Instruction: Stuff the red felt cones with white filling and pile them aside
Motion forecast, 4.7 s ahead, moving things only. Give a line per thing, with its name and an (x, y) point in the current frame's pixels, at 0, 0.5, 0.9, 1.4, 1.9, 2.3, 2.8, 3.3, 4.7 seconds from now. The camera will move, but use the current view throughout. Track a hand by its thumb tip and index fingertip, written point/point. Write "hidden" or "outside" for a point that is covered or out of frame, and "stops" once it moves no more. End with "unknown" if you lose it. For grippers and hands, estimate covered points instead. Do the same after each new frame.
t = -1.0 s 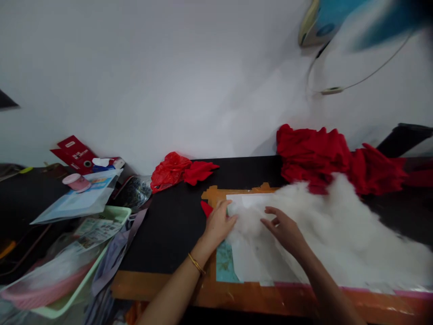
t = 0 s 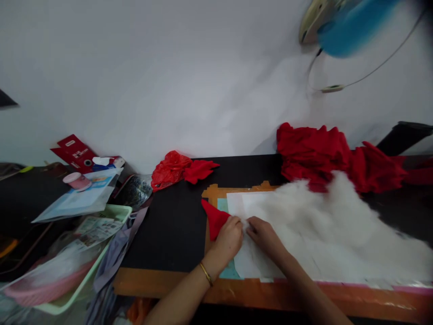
tuft of white filling: (246, 227) (240, 223) (238, 215) (243, 220) (243, 219) (245, 226) (246, 227) (251, 230) (248, 230)
left hand: (240, 232)/(245, 229) (229, 217)/(232, 218) (233, 219)/(238, 216) (235, 220)/(239, 219) (245, 223)/(245, 217) (240, 216)/(236, 222) (233, 219)/(234, 217) (242, 230)/(245, 223) (241, 232)/(245, 226)
right hand: (251, 229)/(246, 226) (253, 220)/(251, 214) (245, 222)/(246, 211) (253, 217)/(250, 215) (252, 216)/(251, 217) (250, 220)/(249, 214) (257, 219)/(255, 217) (263, 241)/(259, 221) (251, 240)/(247, 214)

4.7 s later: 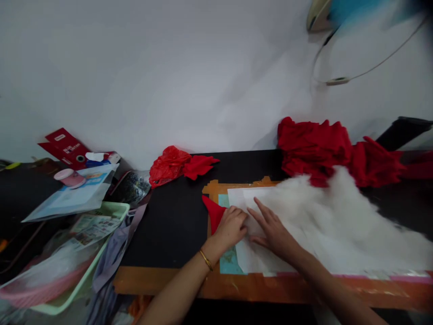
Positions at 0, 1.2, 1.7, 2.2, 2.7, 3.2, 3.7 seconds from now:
red felt cone: (214, 213) (224, 213) (227, 204) (234, 205) (246, 211) (231, 213) (241, 215)
tuft of white filling: (252, 226) (252, 217) (238, 219) (245, 222) (252, 237) (238, 233) (248, 248)
left hand: (244, 228)/(248, 222) (216, 218)/(219, 217) (220, 207)/(222, 211) (231, 217)/(235, 213) (245, 232)/(249, 233) (226, 204)/(220, 200) (243, 219)/(231, 208)
right hand: (254, 236)/(250, 210) (256, 216)/(251, 218) (241, 219)/(234, 215) (242, 213)/(234, 217) (243, 217)/(235, 217) (236, 215)/(230, 207) (238, 217)/(230, 212)

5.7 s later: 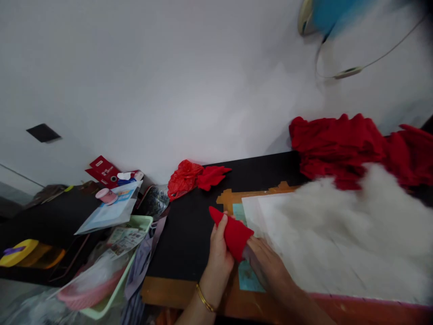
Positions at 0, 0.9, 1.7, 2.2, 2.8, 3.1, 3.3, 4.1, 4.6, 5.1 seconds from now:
red felt cone: (234, 234) (246, 243) (233, 235) (229, 229) (228, 230) (231, 230) (233, 230) (236, 232) (227, 234) (230, 234)
tuft of white filling: hidden hidden (238, 253) (236, 233) (239, 235) (241, 238) (241, 230) (240, 237) (240, 242) (239, 242)
left hand: (228, 216)/(227, 214) (243, 225)/(244, 226) (227, 222)/(234, 227) (224, 221)/(232, 222) (224, 222)/(230, 222) unknown
right hand: (246, 256)/(236, 243) (241, 239)/(236, 232) (241, 249)/(235, 247) (256, 249)/(241, 237) (249, 252)/(236, 245) (249, 239)/(243, 236) (244, 238)/(236, 234) (247, 256)/(234, 237) (254, 253)/(242, 246) (254, 248)/(243, 240)

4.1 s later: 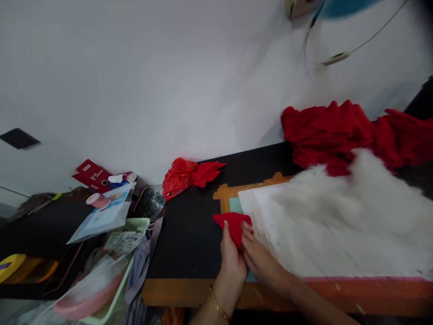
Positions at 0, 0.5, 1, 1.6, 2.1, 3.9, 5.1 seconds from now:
red felt cone: (235, 227) (225, 229) (228, 229) (231, 230) (246, 239) (249, 249) (244, 237)
left hand: (229, 222)/(240, 221) (218, 215)/(225, 214) unknown
right hand: (246, 249)/(233, 232) (253, 246)/(241, 241) (253, 241)/(242, 235) (246, 247)/(234, 242) (253, 265)/(238, 252) (238, 246)/(223, 233) (244, 249)/(231, 232)

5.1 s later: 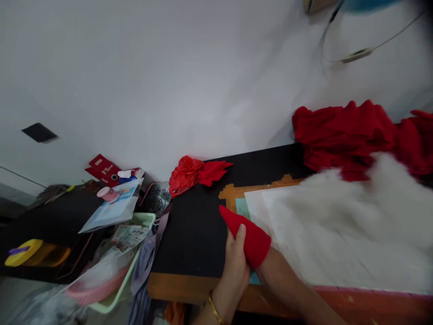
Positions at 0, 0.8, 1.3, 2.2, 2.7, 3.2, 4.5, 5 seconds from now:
red felt cone: (250, 237) (251, 246) (230, 232) (241, 232) (246, 235) (239, 234) (250, 233) (237, 236)
tuft of white filling: hidden hidden (239, 238) hidden hidden (256, 251) (254, 243) (246, 248)
left hand: (241, 225)/(238, 218) (245, 232)/(247, 226) (222, 217)/(228, 220) (225, 220)/(239, 218) (248, 238)/(247, 230) (239, 235)/(239, 230) (244, 232)/(255, 237) (246, 245)/(232, 227)
right hand: (250, 250)/(237, 232) (248, 254)/(237, 234) (273, 246)/(262, 242) (251, 239)/(243, 231) (255, 248)/(256, 256) (255, 234)/(253, 240) (261, 242)/(252, 237) (250, 245)/(244, 244)

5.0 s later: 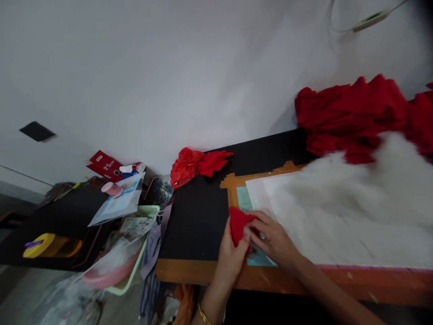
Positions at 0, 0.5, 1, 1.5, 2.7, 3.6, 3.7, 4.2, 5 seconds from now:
tuft of white filling: (247, 234) (249, 231) (250, 233) (253, 228) (251, 232) (249, 233) (249, 233) (239, 234) (235, 218)
left hand: (247, 231)/(233, 215) (244, 228)/(235, 211) (242, 232)/(236, 212) (247, 234)/(240, 210) (247, 230)/(243, 211) (240, 233)/(245, 217) (241, 234)/(242, 216) (232, 210)/(236, 211) (220, 207)/(231, 207)
right hand: (251, 230)/(245, 230) (257, 225)/(250, 223) (256, 223)/(250, 226) (259, 222)/(255, 223) (255, 221)/(253, 224) (257, 220)/(255, 226) (257, 218)/(255, 224) (247, 229)/(240, 229) (253, 228)/(245, 221)

